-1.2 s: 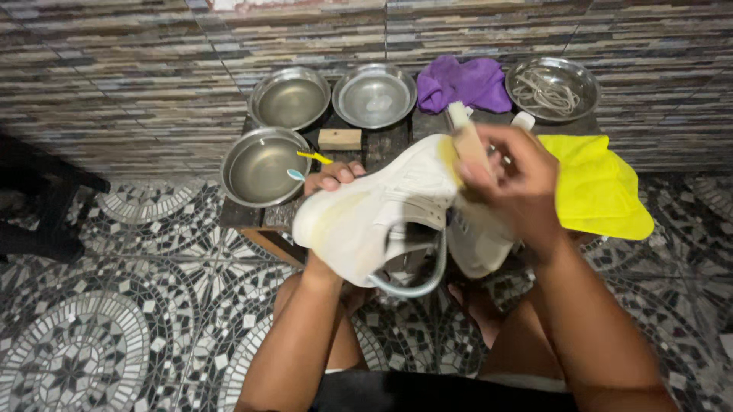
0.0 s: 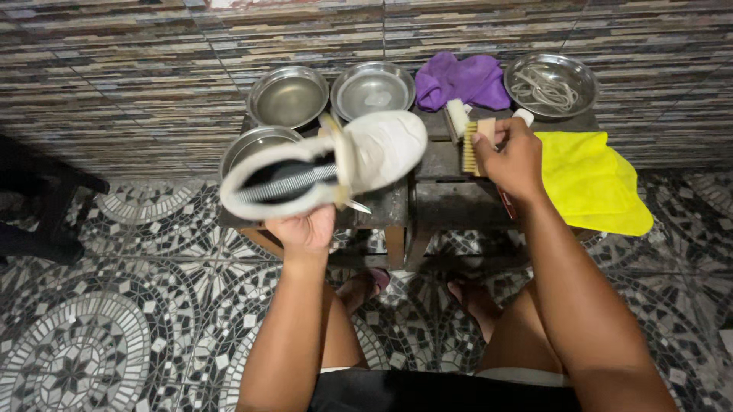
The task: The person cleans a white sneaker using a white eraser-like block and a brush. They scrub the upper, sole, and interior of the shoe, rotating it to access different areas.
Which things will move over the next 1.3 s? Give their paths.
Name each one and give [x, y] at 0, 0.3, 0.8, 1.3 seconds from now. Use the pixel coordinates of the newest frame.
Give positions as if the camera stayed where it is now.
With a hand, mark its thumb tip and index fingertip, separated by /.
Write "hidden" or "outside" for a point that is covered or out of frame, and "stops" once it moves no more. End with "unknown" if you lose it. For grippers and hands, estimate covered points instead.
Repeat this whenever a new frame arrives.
white sneaker: [326, 167] [310, 151] [320, 158] [339, 158]
wooden scrub brush with yellowish bristles: [478, 145] [442, 140] [439, 127] [423, 114]
left hand: [307, 213]/[287, 159] [307, 206]/[285, 149] [314, 207]/[295, 153] [324, 206]/[312, 154]
right hand: [479, 142]/[495, 135] [451, 151]/[467, 140] [438, 128]/[460, 109] [432, 123]/[444, 115]

